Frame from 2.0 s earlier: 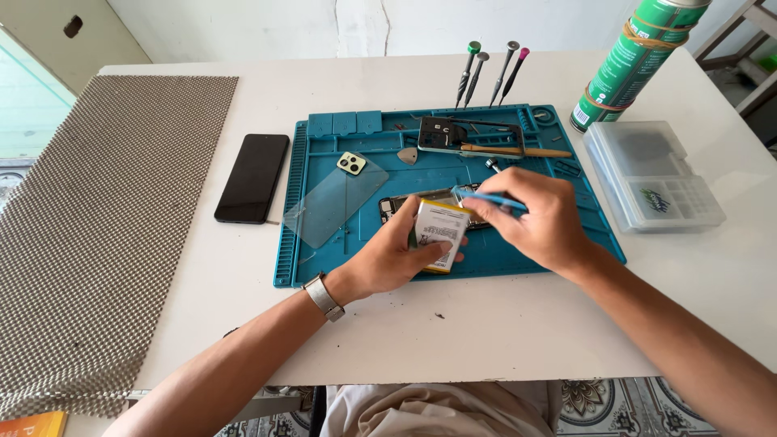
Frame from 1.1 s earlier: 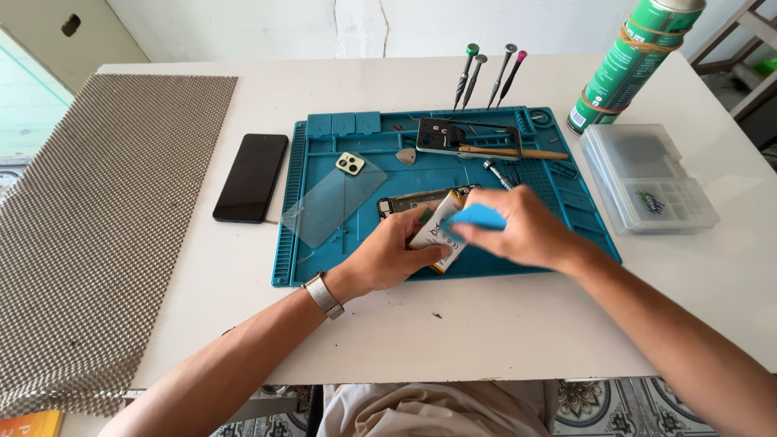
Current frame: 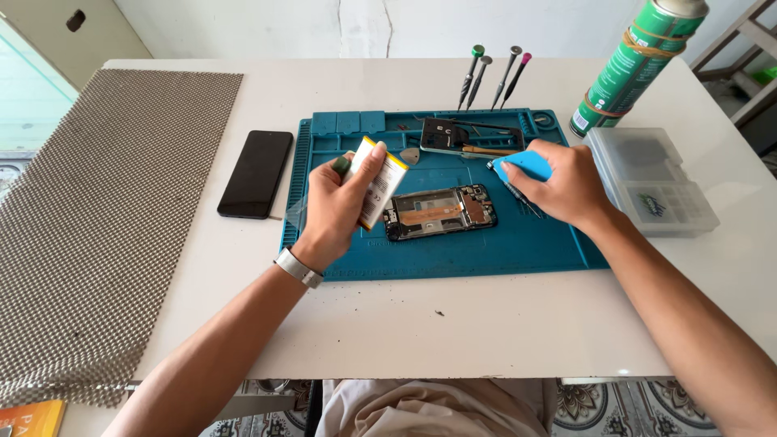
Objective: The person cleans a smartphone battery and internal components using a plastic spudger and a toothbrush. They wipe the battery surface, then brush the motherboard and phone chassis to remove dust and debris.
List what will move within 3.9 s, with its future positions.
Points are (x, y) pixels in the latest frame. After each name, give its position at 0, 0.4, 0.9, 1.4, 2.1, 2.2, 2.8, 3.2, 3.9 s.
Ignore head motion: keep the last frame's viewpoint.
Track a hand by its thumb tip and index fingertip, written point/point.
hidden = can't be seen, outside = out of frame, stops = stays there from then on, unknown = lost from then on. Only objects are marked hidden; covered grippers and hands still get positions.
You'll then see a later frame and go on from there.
white phone battery with yellow edges: (374, 183) (382, 177) (410, 247) (408, 226) (350, 190) (357, 187) (337, 195) stops
blue plastic pry card: (520, 166) (529, 179) (542, 179) (555, 189) stops
bamboo toothbrush: (495, 152) (495, 152) (495, 152) (506, 154) (508, 162) (499, 179) (480, 206) (491, 204) (443, 265)
opened phone chassis: (439, 212) (439, 212) (439, 212) (439, 212) (439, 212) (439, 212) (459, 210) (461, 193) (397, 218)
motherboard with copper foil: (475, 206) (475, 206) (475, 206) (475, 206) (475, 206) (475, 206) (478, 200) (475, 178) (459, 203)
left hand: (381, 156)/(381, 175) (391, 175)/(383, 172) (424, 253)/(427, 227) (409, 255)/(407, 199) (368, 214)/(345, 176) (381, 202)/(358, 164) (431, 244)/(427, 184) (426, 231)/(424, 175) (438, 226)/(414, 212)
right hand: (506, 169)/(521, 172) (520, 170)/(549, 175) (526, 172)/(547, 169) (528, 163)/(529, 156) (503, 186)/(520, 175) (495, 209)/(507, 189) (481, 236)/(492, 184) (481, 219)/(486, 155) (461, 232)/(465, 182)

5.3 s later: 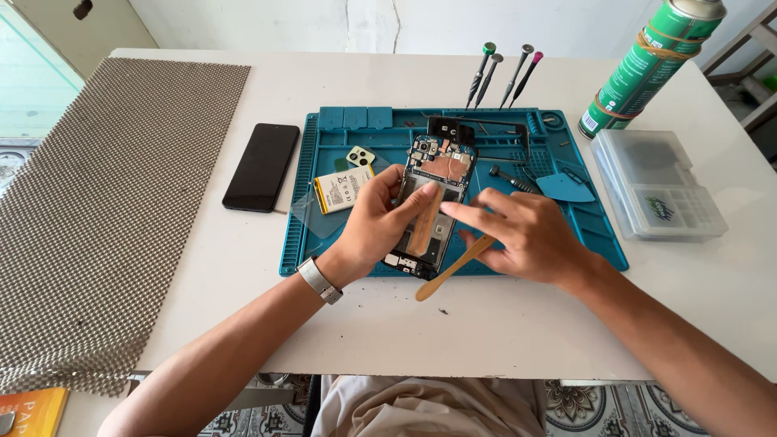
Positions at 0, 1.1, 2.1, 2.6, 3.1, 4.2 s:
bamboo toothbrush: (459, 263) (505, 223) (509, 229) (500, 224) (494, 223) (491, 223)
opened phone chassis: (429, 209) (443, 225) (442, 227) stops
motherboard with copper foil: (442, 161) (458, 182) (459, 182) (455, 183) stops
left hand: (433, 188)/(424, 199) (450, 213)/(423, 216) (449, 213)/(422, 218) (448, 215)/(424, 219) (450, 216)/(425, 223) (427, 191)/(420, 218)
right hand: (464, 239)/(446, 208) (494, 196)/(497, 196) (494, 199)/(495, 199) (487, 201)/(491, 196) stops

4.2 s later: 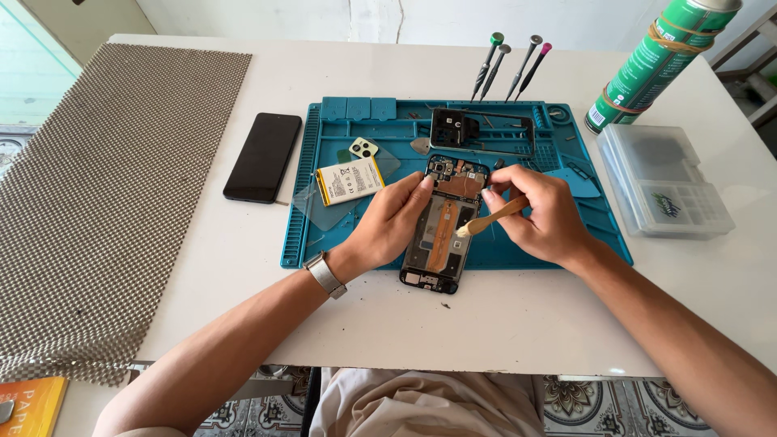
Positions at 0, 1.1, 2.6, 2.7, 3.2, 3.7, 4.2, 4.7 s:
bamboo toothbrush: (495, 216) (492, 179) (500, 194) (499, 194) (489, 203) (493, 201) (500, 192) (505, 232)
opened phone chassis: (444, 225) (435, 227) (445, 233) (446, 236) (452, 247) (452, 248) (449, 240) (439, 228)
motherboard with copper foil: (458, 180) (450, 181) (461, 188) (463, 188) (472, 192) (472, 190) (466, 193) (459, 185)
left hand: (430, 182)/(423, 211) (441, 194)/(439, 206) (455, 242)/(456, 155) (461, 247)/(459, 158) (472, 267)/(467, 162) (471, 269)/(468, 165) (462, 258)/(465, 164) (451, 226)/(457, 176)
right hand: (486, 196)/(491, 191) (499, 175)/(525, 191) (492, 199)/(487, 196) (491, 200)/(486, 198) (487, 211)/(482, 204) (485, 205)/(482, 205) (486, 195)/(487, 207) (475, 224)/(484, 167)

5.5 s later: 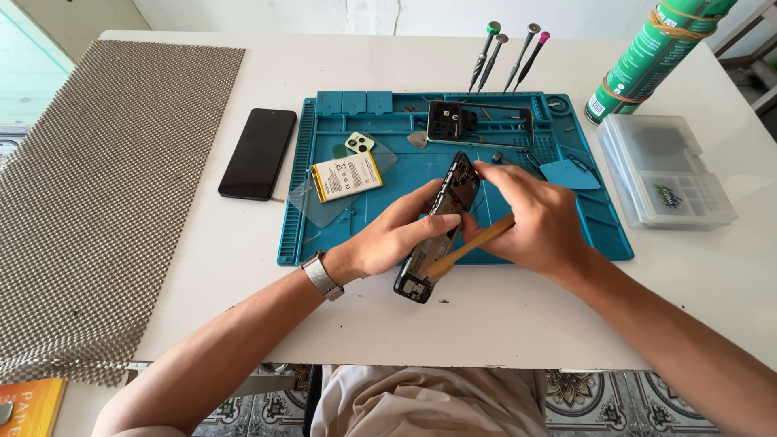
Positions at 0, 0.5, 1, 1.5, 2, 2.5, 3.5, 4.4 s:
bamboo toothbrush: (476, 242) (477, 245) (498, 222) (528, 168) (516, 173) (515, 173) (551, 141) (542, 149)
opened phone chassis: (437, 228) (435, 226) (432, 224) (436, 218) (434, 219) (435, 219) (434, 199) (432, 210)
motherboard with copper foil: (463, 183) (461, 180) (485, 162) (513, 128) (491, 158) (490, 160) (495, 163) (489, 167)
left hand: (451, 220)/(463, 192) (448, 211)/(460, 177) (436, 205)/(464, 196) (414, 217)/(474, 192) (411, 231)/(475, 192) (413, 231)/(473, 193) (439, 207)/(399, 145) (370, 192)/(344, 150)
right hand: (465, 212)/(478, 163) (470, 208)/(482, 163) (493, 175)/(499, 171) (522, 145)/(521, 150) (503, 175)/(501, 171) (502, 177)/(501, 175) (512, 154)/(503, 166) (506, 159)/(495, 170)

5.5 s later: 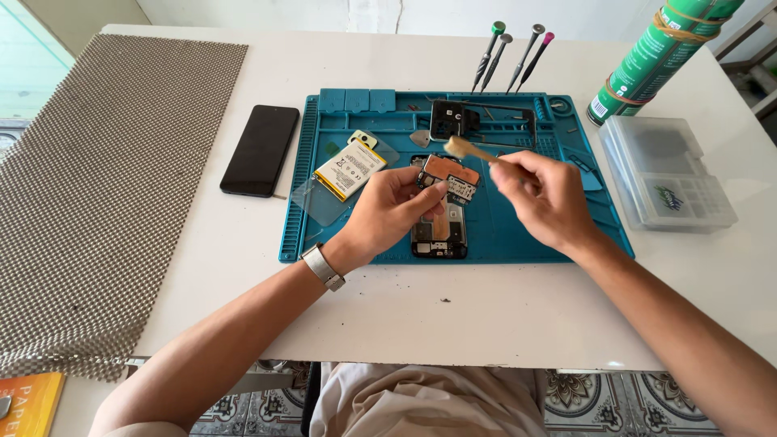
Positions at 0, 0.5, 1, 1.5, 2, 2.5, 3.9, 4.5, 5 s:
bamboo toothbrush: (488, 157) (485, 162) (480, 168) (474, 212) (480, 245) (474, 268) (470, 176) (467, 169) (465, 170)
motherboard with copper foil: (448, 178) (440, 178) (427, 153) (448, 173) (468, 183) (472, 186) (424, 145) (421, 152) (424, 156)
left hand: (442, 190)/(448, 188) (436, 180)/(439, 190) (418, 158)/(420, 179) (441, 182)/(442, 200) (459, 218)/(471, 187) (446, 202)/(457, 202) (421, 163)/(425, 163) (430, 170)/(439, 149) (430, 174)/(440, 156)
right hand: (492, 176)/(492, 173) (494, 168)/(504, 164) (486, 179)/(500, 174) (474, 209)/(481, 167) (497, 193)/(488, 185) (491, 210)/(474, 208) (481, 178)/(499, 191) (481, 176)/(497, 193) (479, 180)/(499, 201)

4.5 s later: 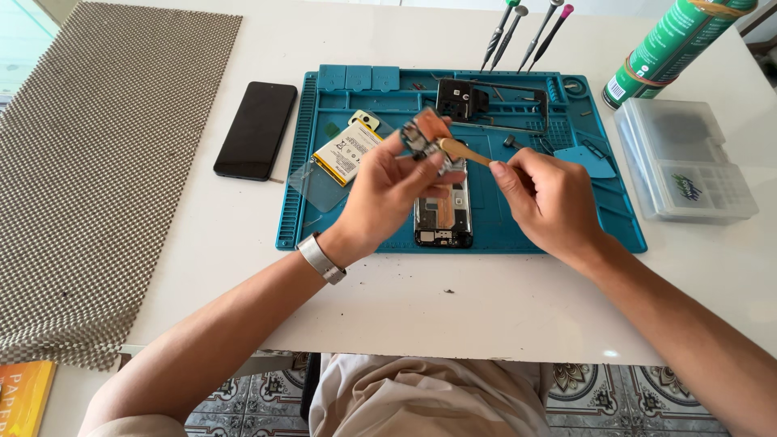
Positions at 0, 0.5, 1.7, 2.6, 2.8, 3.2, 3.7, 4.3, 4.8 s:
bamboo toothbrush: (478, 158) (476, 158) (491, 144) (470, 173) (485, 152) (480, 156) (478, 164) (470, 168) (478, 159)
motherboard with copper foil: (430, 138) (433, 143) (454, 166) (439, 149) (440, 149) (444, 146) (446, 148) (444, 151) (447, 155)
left hand: (439, 159)/(449, 136) (439, 163)/(450, 142) (456, 188)/(465, 164) (432, 169)/(427, 124) (434, 170)/(426, 123) (433, 173)/(427, 118) (446, 175)/(434, 113) (442, 178)/(436, 121) (444, 183)/(440, 130)
right hand: (494, 166)/(511, 183) (491, 170)/(512, 193) (503, 160)/(520, 186) (486, 178)/(506, 199) (497, 166)/(514, 186) (492, 166)/(508, 190) (490, 173)/(502, 197) (486, 179)/(503, 198) (490, 172)/(505, 189)

